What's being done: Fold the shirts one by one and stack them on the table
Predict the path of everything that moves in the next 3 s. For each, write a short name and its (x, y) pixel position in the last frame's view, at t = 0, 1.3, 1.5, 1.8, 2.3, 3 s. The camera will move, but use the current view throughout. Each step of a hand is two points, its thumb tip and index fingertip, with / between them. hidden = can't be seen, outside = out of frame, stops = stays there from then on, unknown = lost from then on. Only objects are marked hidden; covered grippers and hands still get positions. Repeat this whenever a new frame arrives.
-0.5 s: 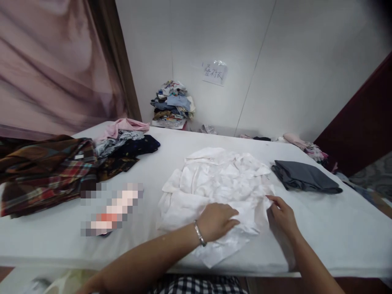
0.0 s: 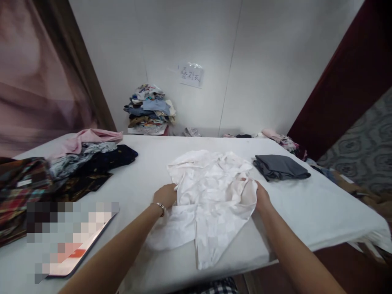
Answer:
white satin shirt: (207, 196) (192, 184) (189, 182) (188, 193) (174, 192) (196, 195)
left hand: (175, 189)/(175, 188) (149, 191)/(153, 189) (136, 210)/(147, 203) (144, 225)/(148, 224) (144, 174)/(138, 173) (162, 193)/(162, 187)
right hand: (247, 181)/(248, 179) (242, 209)/(235, 204) (258, 198)/(252, 195) (244, 193)/(237, 186) (203, 157)/(206, 153) (243, 169)/(245, 168)

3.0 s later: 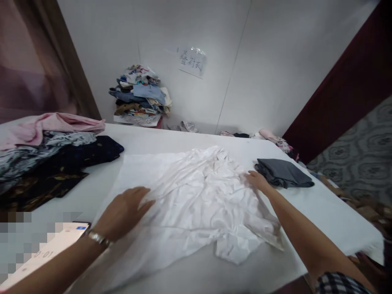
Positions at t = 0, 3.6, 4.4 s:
left hand: (152, 203)/(152, 194) (161, 254)/(162, 261) (118, 274)/(135, 249)
right hand: (245, 174)/(246, 172) (244, 171)/(243, 168) (253, 259)/(240, 247)

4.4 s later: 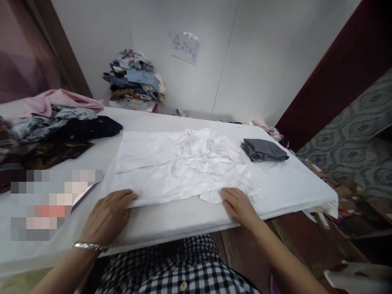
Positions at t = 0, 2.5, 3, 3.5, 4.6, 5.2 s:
white satin shirt: (181, 167) (173, 158) (171, 161) (182, 161) (179, 159) (180, 158)
left hand: (125, 207)/(136, 196) (132, 162)/(131, 162) unknown

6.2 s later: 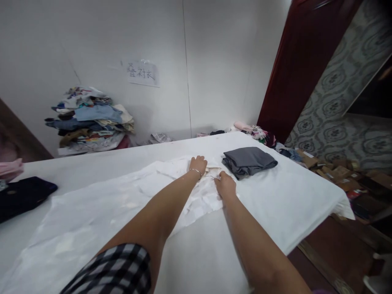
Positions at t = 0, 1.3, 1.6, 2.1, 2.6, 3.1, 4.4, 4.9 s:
white satin shirt: (138, 206) (142, 217) (144, 210) (142, 212) (129, 215) (140, 213) (152, 237) (150, 237)
left hand: (203, 166)/(206, 165) (63, 237)/(80, 239) outside outside outside/(71, 291) outside outside/(108, 263) outside/(111, 262)
right hand: (217, 179)/(219, 177) (224, 185)/(219, 183) (227, 189)/(220, 185) (227, 188)/(221, 185) (224, 189)/(216, 179) (221, 202)/(209, 197) (141, 175)/(144, 172) (163, 147)/(164, 149)

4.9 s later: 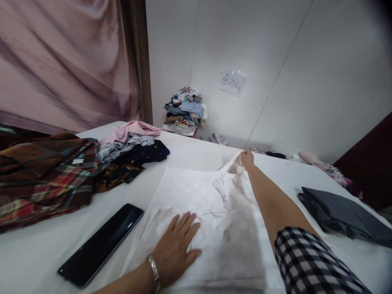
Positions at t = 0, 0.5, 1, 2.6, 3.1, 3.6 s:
white satin shirt: (224, 225) (232, 222) (229, 225) (230, 237) (231, 249) (237, 261)
left hand: (197, 252)/(202, 226) (194, 249)/(201, 225) (223, 177)/(223, 172) (178, 181)/(179, 182) (169, 216)/(173, 221) (164, 226)/(171, 228)
right hand: (242, 151)/(241, 153) (271, 138)/(267, 139) (270, 165)/(270, 165) outside outside unknown

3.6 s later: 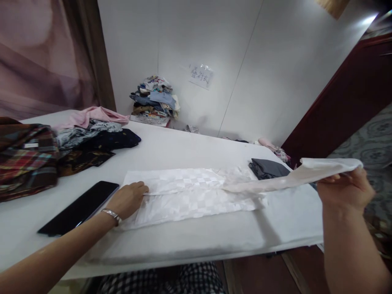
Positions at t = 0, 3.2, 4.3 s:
white satin shirt: (193, 194) (195, 193) (203, 195)
left hand: (139, 194)/(146, 196) (140, 176)/(140, 178) (118, 181)/(115, 175)
right hand: (351, 168)/(350, 171) (217, 185)/(216, 177) (209, 193)/(209, 184)

